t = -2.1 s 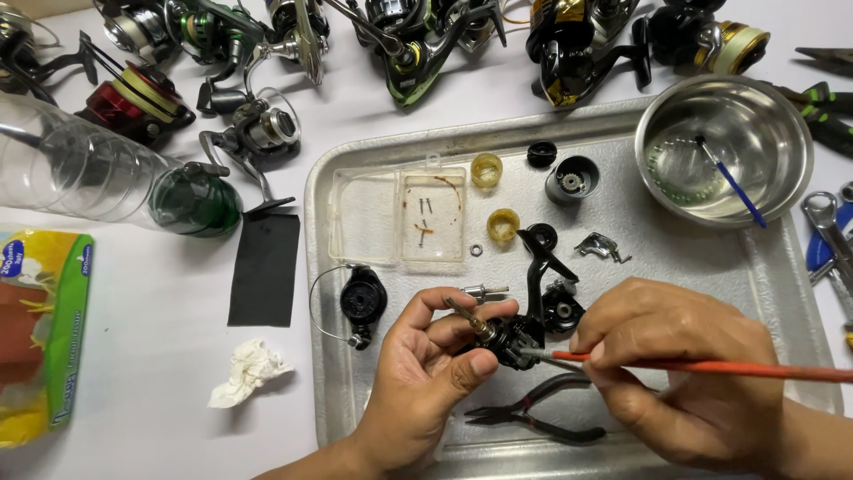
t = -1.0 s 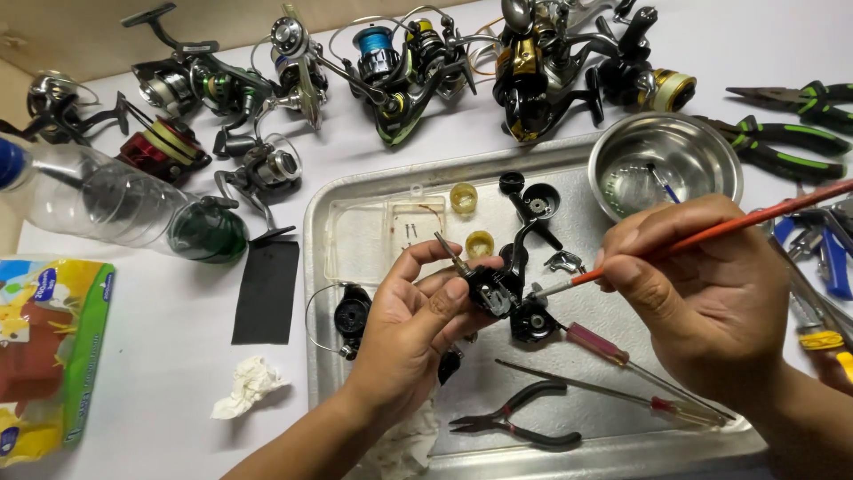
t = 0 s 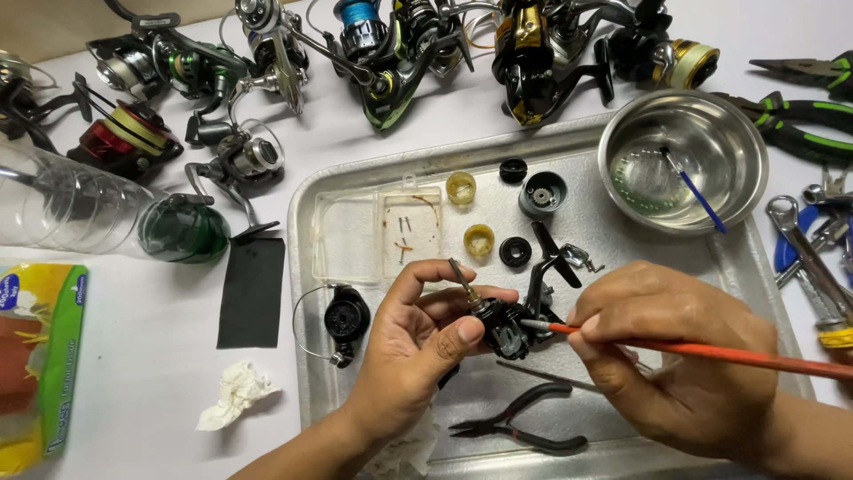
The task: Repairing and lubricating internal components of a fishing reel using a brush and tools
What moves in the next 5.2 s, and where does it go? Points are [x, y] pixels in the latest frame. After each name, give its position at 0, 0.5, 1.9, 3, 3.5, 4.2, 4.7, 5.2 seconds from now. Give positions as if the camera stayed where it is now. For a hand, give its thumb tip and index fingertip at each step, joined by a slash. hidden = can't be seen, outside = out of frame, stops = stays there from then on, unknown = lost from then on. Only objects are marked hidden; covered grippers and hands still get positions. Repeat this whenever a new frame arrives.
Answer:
opened black fishing reel body: [505, 327] [507, 330] [511, 336] [514, 348] [520, 351] [507, 331] [514, 346] [517, 351]
red-handled paintbrush: [693, 349] [704, 338] [676, 382] [695, 328] [706, 325] [705, 325] [717, 357] [705, 386]
left hand: [479, 325]/[468, 285] [481, 328]/[472, 286] [481, 326]/[472, 292] [478, 333]/[469, 297] [481, 335]/[492, 293] [467, 314]/[480, 239] [467, 331]/[487, 277] [477, 337]/[485, 285]
right hand: [576, 339]/[596, 329] [595, 345]/[610, 331] [591, 382]/[591, 369] [691, 328]/[680, 331] [699, 331]/[673, 314] [641, 327]/[648, 306] [629, 354]/[642, 340] [624, 371]/[629, 364]

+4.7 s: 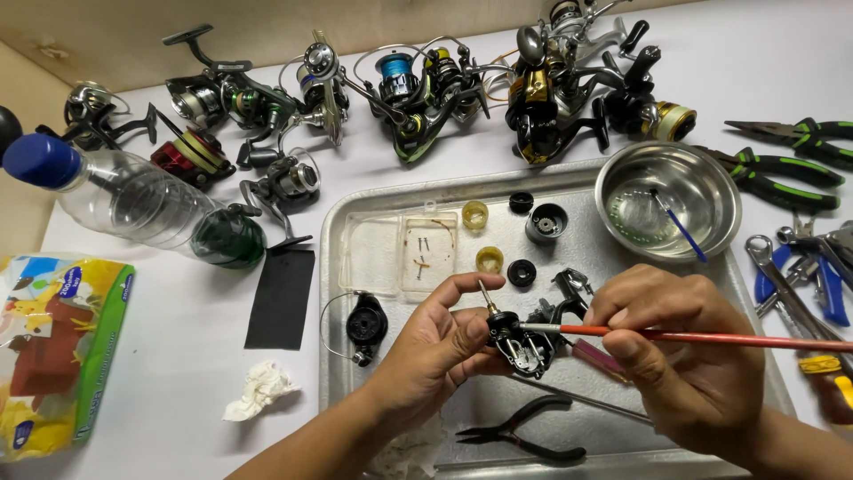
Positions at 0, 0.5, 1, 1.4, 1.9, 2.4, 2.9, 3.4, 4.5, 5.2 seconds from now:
opened black fishing reel body: [522, 343] [524, 347] [526, 348] [527, 352] [529, 349] [531, 352] [531, 357] [531, 358] [532, 353] [529, 361]
red-handled paintbrush: [686, 337] [678, 361] [664, 372] [674, 366] [666, 399] [668, 392] [682, 354] [680, 370] [688, 381] [692, 355]
left hand: [483, 324]/[499, 286] [491, 331]/[498, 292] [492, 337]/[496, 294] [494, 341]/[500, 291] [496, 350]/[494, 294] [502, 351]/[501, 293] [505, 348]/[513, 286] [507, 352]/[513, 287] [506, 357]/[506, 296] [501, 338]/[515, 296]
right hand: [618, 338]/[628, 327] [614, 351]/[618, 346] [597, 365]/[608, 354] [629, 364]/[630, 356] [604, 390]/[620, 380] [602, 383]/[618, 374] [627, 350]/[634, 350] [616, 365]/[625, 361] [621, 380]/[630, 377] [641, 349]/[638, 362]

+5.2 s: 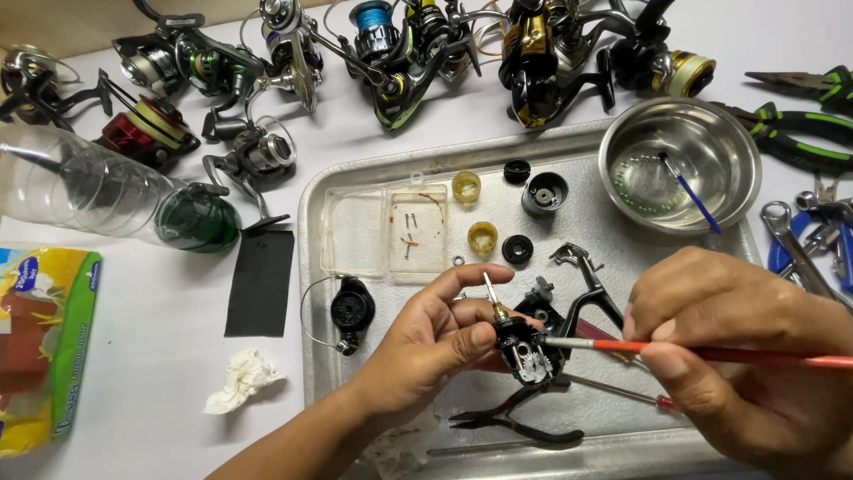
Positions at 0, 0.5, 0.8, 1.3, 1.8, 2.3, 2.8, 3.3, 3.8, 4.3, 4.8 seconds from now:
opened black fishing reel body: [525, 352] [530, 370] [530, 338] [525, 324] [531, 336] [532, 338] [532, 334] [532, 334] [530, 333] [519, 320] [495, 291]
red-handled paintbrush: [714, 355] [712, 353] [718, 319] [708, 358] [697, 355] [704, 359] [687, 379] [677, 419] [676, 422] [715, 341] [705, 261]
left hand: [494, 329]/[510, 278] [498, 337]/[529, 281] [490, 335]/[478, 294] [499, 360]/[484, 268] [508, 376]/[505, 283] [507, 377]/[502, 286] [517, 379]/[505, 292] [520, 381]/[507, 295] [517, 379]/[501, 293] [502, 369]/[476, 273] [471, 318]/[451, 259]
right hand: [655, 348]/[649, 359] [650, 360]/[675, 344] [674, 334]/[708, 295] [626, 350]/[641, 363] [599, 348]/[629, 341] [614, 354]/[641, 362] [595, 367]/[626, 358] [585, 393]/[604, 389] [593, 415]/[609, 399] [689, 354]/[668, 330] [657, 282]/[664, 258]

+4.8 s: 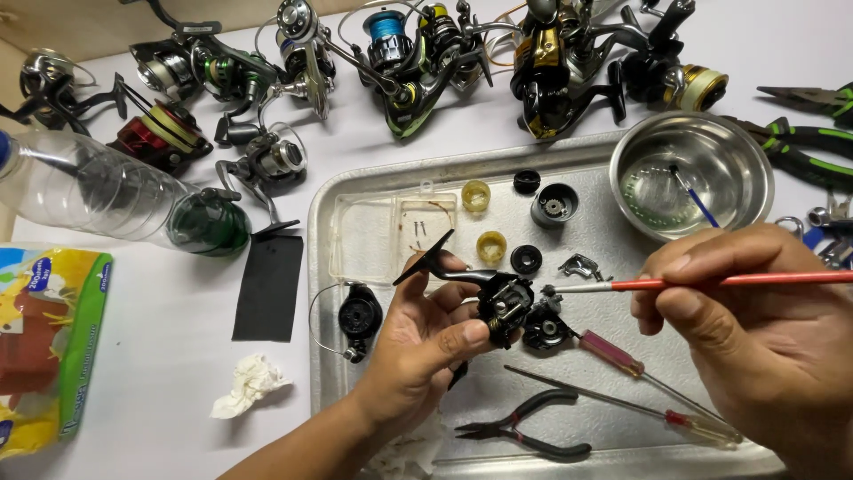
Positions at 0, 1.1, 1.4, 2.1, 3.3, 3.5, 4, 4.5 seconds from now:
opened black fishing reel body: [505, 303] [512, 312] [513, 314] [514, 314] [517, 318] [521, 321] [523, 323] [527, 328]
red-handled paintbrush: [720, 280] [692, 364] [693, 367] [718, 305] [715, 295] [711, 319] [706, 345] [708, 357]
left hand: [481, 330]/[461, 270] [488, 340]/[457, 290] [493, 349]/[456, 292] [494, 345]/[459, 293] [501, 351]/[465, 297] [505, 357]/[469, 302] [506, 360]/[470, 306] [515, 370]/[479, 317]
right hand: [670, 299]/[678, 276] [618, 370]/[628, 360] [631, 374]/[636, 361] [655, 302]/[675, 293] [643, 299]/[668, 288] [636, 318]/[658, 304] [621, 346]/[646, 334] [602, 353]/[625, 340]

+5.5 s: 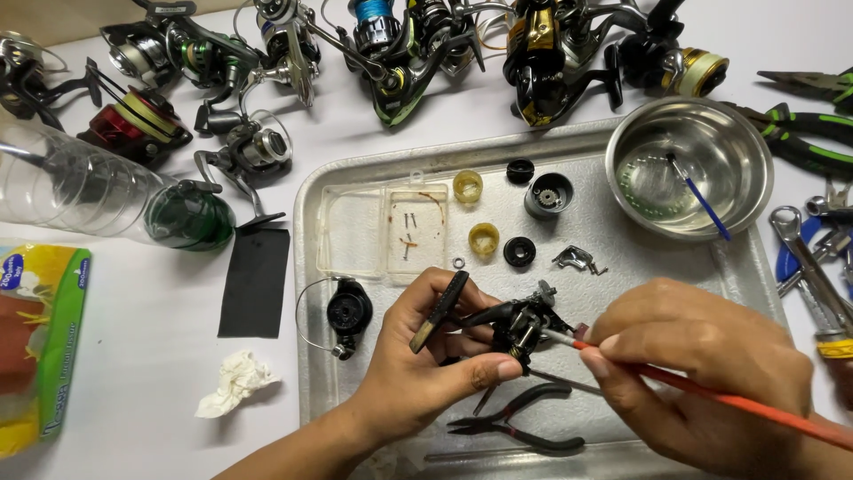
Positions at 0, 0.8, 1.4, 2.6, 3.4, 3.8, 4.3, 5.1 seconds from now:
red-handled paintbrush: [701, 391] [694, 328] [697, 392] [720, 283] [707, 330] [689, 320] [692, 361] [692, 287]
left hand: [515, 368]/[481, 316] [502, 364]/[469, 306] [507, 373]/[477, 315] [484, 336]/[466, 290] [486, 353]/[464, 297] [488, 357]/[467, 298] [488, 358]/[467, 298] [497, 367]/[474, 309]
right hand: [582, 354]/[606, 350] [609, 343]/[626, 333] [604, 380]/[623, 373] [685, 286]/[694, 275] [639, 341]/[664, 322] [602, 348]/[629, 328] [594, 371]/[618, 361] [592, 329]/[625, 310]

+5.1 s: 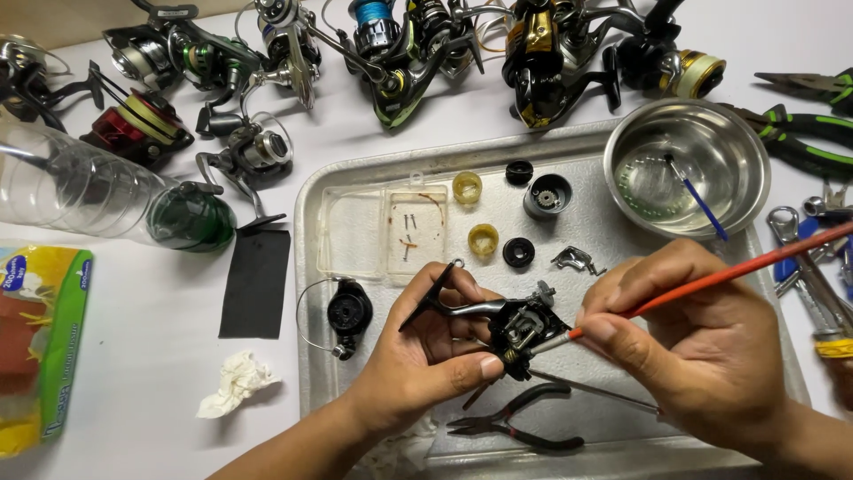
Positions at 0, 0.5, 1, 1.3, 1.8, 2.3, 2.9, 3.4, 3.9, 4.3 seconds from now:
red-handled paintbrush: [690, 287] [688, 284] [685, 300] [682, 315] [691, 302] [687, 291] [693, 292] [706, 330] [717, 343] [698, 360]
left hand: [498, 366]/[475, 309] [493, 360]/[471, 298] [502, 370]/[478, 310] [505, 372]/[480, 312] [507, 374]/[482, 313] [512, 379]/[486, 323] [516, 377]/[488, 324] [510, 371]/[485, 316] [496, 369]/[469, 281] [504, 366]/[481, 306]
right hand: [592, 328]/[625, 310] [603, 324]/[631, 309] [592, 333]/[626, 315] [583, 347]/[610, 328] [597, 330]/[628, 316] [581, 324]/[619, 317] [580, 322]/[621, 318] [597, 338]/[633, 332] [608, 340]/[651, 335] [590, 359]/[623, 349]

